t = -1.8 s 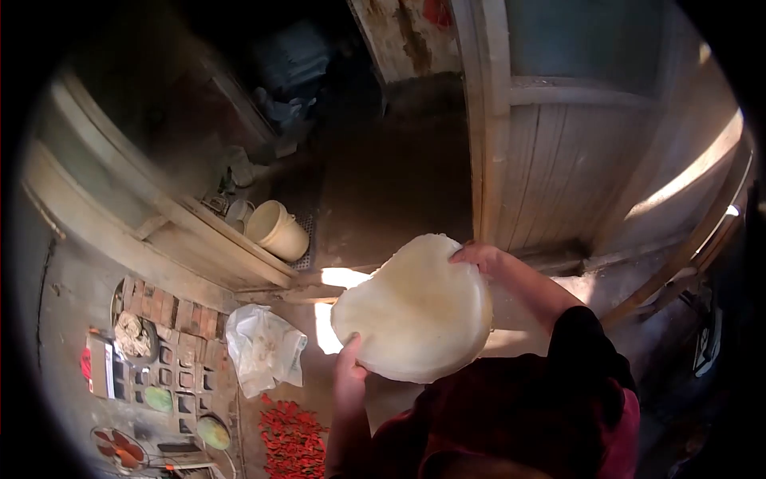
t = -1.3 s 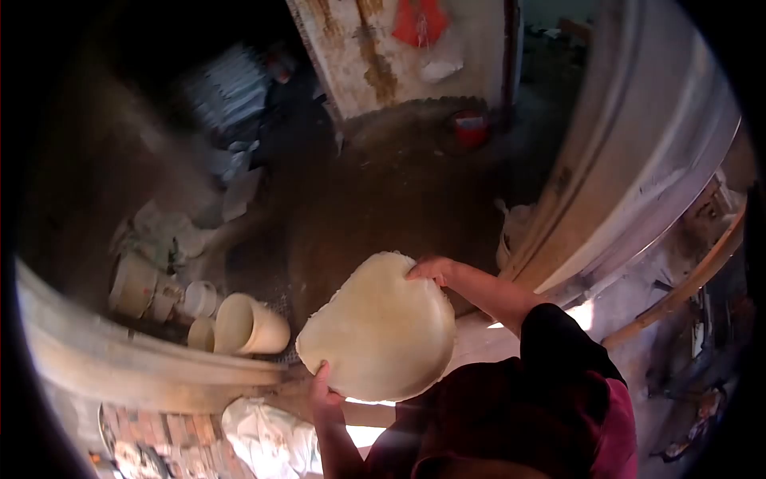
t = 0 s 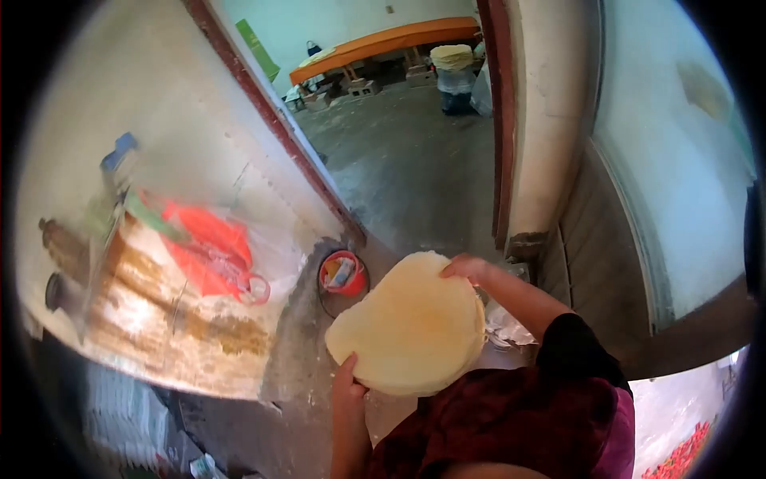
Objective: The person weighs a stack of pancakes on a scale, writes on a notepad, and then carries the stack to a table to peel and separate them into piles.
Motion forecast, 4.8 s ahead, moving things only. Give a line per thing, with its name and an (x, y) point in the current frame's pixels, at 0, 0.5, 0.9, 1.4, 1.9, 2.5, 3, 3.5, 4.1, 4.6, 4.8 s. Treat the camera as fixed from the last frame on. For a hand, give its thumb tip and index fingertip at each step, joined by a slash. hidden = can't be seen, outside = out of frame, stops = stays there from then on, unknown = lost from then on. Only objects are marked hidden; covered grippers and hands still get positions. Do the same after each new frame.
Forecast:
stack of thin round pancakes: (409, 327) (424, 228) (404, 165) (404, 115) (393, 88) (398, 64) (395, 52) (398, 39) (403, 30) (406, 36) (406, 36)
left hand: (354, 355)/(359, 346) (367, 201)/(374, 202) (362, 142)/(366, 145) (369, 92)/(373, 97) (368, 71)/(371, 75) (376, 49)/(378, 53) (378, 39)/(380, 41) (382, 28)/(383, 31) (388, 24)/(390, 27) (390, 43)/(392, 46) (389, 43)/(391, 46)
right hand: (441, 277)/(441, 278) (453, 182)/(453, 186) (426, 124)/(426, 128) (419, 85)/(420, 88) (406, 62)/(407, 64) (407, 44)/(408, 46) (404, 34)/(406, 35) (404, 23)/(405, 24) (407, 15)/(409, 16) (398, 30)/(398, 28) (397, 33)/(396, 30)

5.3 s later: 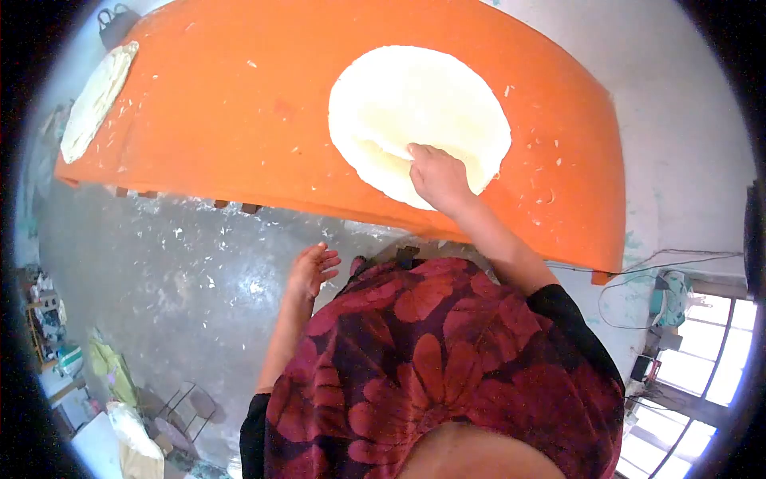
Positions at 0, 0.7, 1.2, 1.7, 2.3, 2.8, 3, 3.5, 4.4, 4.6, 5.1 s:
thin round pancake: (419, 121) (425, 115) (434, 115) (429, 118) (559, 60) (589, 108) (589, 108) (589, 108) (592, 108) (591, 109) (593, 115)
thin round pancake: hidden hidden hidden hidden hidden (449, 119) (430, 124) (421, 123) (492, 39) stops
thin round pancake: hidden hidden hidden hidden hidden hidden hidden hidden (430, 98) (462, 29) (557, 73)
left hand: (321, 245)/(327, 247) (351, 240)/(355, 242) (445, 154)/(416, 149) (415, 161)/(414, 161) (401, 163)/(389, 157) (407, 146)/(399, 142) (401, 148)/(406, 141) (400, 161)/(402, 156) (498, 43)/(476, 36) (572, 4)/outside (603, 97)/(593, 83)
right hand: (415, 167)/(416, 154) (438, 136)/(440, 136) (443, 134)/(436, 133) (430, 147)/(432, 147) (624, 84)/(619, 81) (536, 114)/(533, 110) (447, 167)/(437, 139) (435, 158)/(433, 158) (581, 127)/(585, 127) (586, 129)/(591, 128) (585, 132)/(584, 130)

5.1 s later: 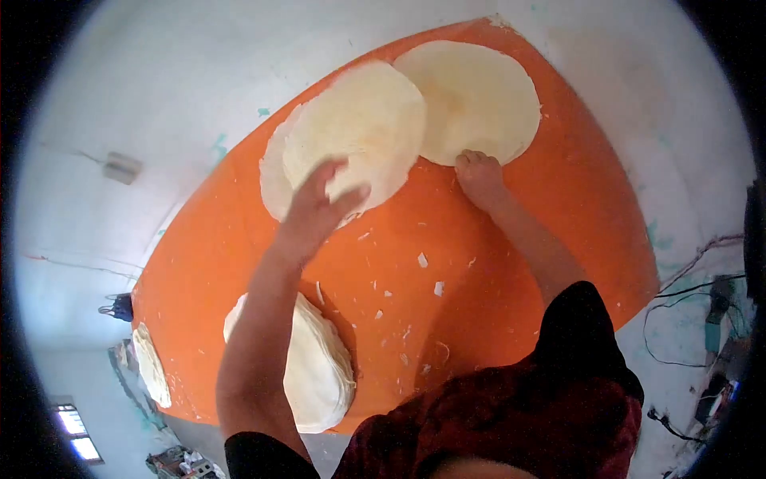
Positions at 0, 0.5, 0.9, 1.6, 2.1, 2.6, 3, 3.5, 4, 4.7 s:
thin round pancake: (472, 103) (453, 96) stops
thin round pancake: (356, 138) (330, 160) stops
thin round pancake: hidden (291, 353) (291, 353) (278, 362) (276, 366) (264, 363) (410, 210) (529, 219) (556, 228) (556, 228)
thin round pancake: hidden hidden hidden hidden hidden hidden (288, 363) (288, 363) (273, 371) (275, 367)
left hand: (358, 192)/(338, 167) (263, 409)/(265, 407) (269, 427)/(273, 425) (256, 421)/(263, 418) (254, 416)/(259, 407) (262, 415)/(265, 405) (260, 416)/(265, 405) (248, 419)/(256, 404) (247, 415)/(256, 403) (255, 409)/(260, 401)
right hand: (464, 173)/(463, 166) (389, 272)/(391, 258) (285, 425)/(275, 411) (268, 426)/(264, 416) (259, 424)/(259, 403) (257, 400)/(260, 393) (488, 269)/(485, 254) (469, 288)/(482, 272) (267, 425)/(266, 407) (265, 411)/(269, 404)

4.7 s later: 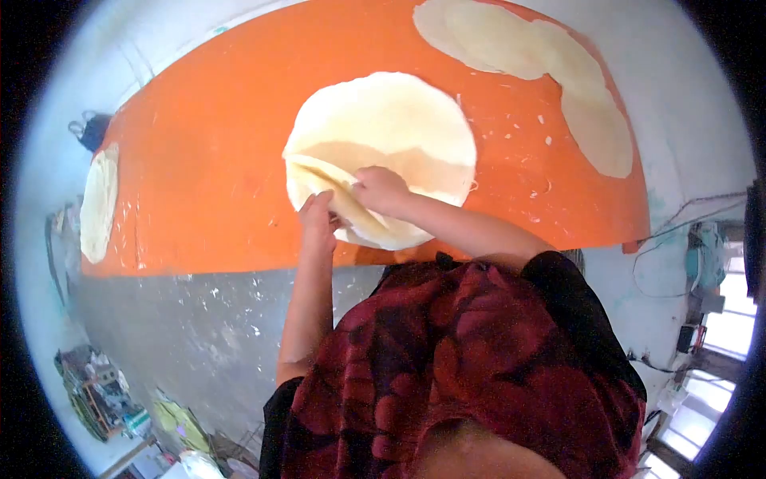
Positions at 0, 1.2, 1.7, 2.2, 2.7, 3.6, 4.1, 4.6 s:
thin round pancake: (381, 150) (556, 123) stops
thin round pancake: hidden (397, 152) (375, 153) (377, 152) (556, 117) (633, 195) stops
thin round pancake: hidden hidden hidden hidden (403, 158) (403, 158) (377, 152) (513, 87)
right hand: (357, 190)/(358, 188) (379, 207)/(381, 184) (363, 206)/(361, 199) (352, 203)/(355, 200) (622, 145)/(617, 142) (448, 200)/(451, 183) (372, 206)/(375, 201) (577, 139)/(570, 147)

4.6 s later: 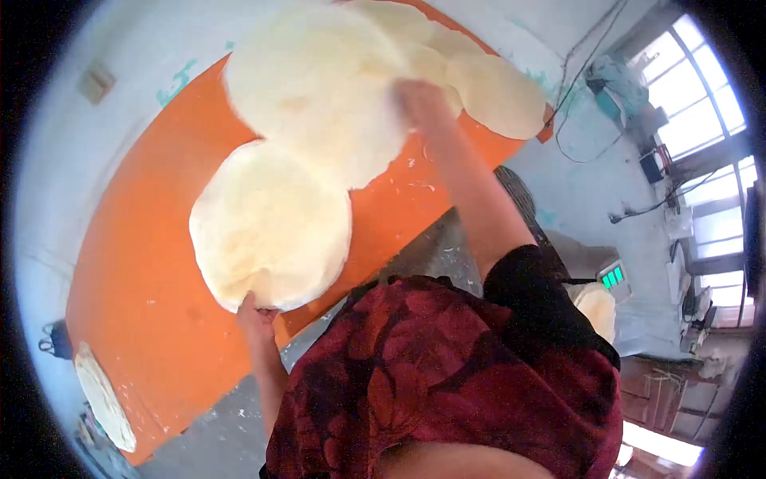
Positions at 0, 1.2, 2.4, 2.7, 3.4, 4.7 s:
thin round pancake: (318, 93) (421, 123) stops
thin round pancake: (270, 225) (258, 228) (260, 226) (260, 222) (251, 186) (397, 150)
right hand: (394, 93)/(394, 104) (264, 284)/(259, 266) (273, 274)/(276, 275) (268, 294)/(271, 283) (279, 157)/(280, 159) (271, 277)/(269, 269)

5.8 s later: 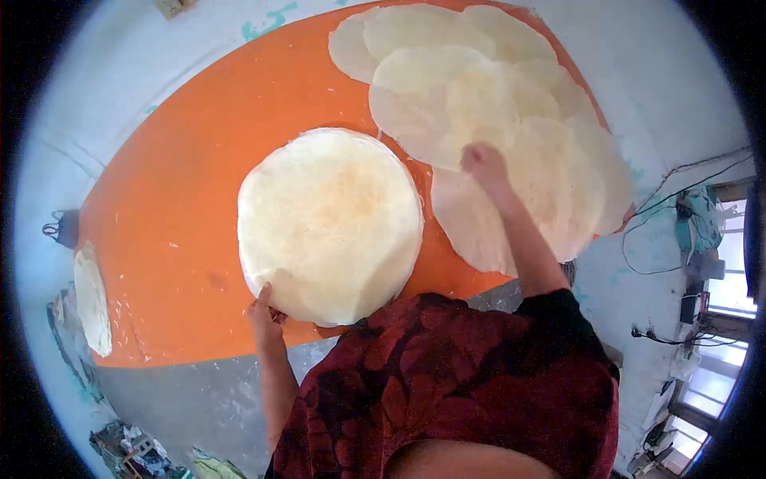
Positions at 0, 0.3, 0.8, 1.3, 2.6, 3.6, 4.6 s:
stack of thin round pancakes: (330, 226) (329, 226) (284, 233) (208, 262) stops
thin round pancake: hidden hidden hidden (174, 284) (181, 254) (341, 57) (341, 57)
thin round pancake: hidden hidden hidden hidden hidden (180, 261) (173, 276)
left hand: (271, 287)/(272, 287) (268, 283)/(266, 280) (212, 281)/(213, 278) (163, 326)/(167, 325) (181, 329)/(183, 322) (170, 323)/(170, 312) (165, 325)/(172, 318)
right hand: (466, 155)/(467, 156) (415, 219)/(422, 212) (353, 238)/(364, 232) (193, 314)/(185, 290) (177, 272)/(183, 273) (194, 227)/(196, 213) (181, 321)/(187, 318)

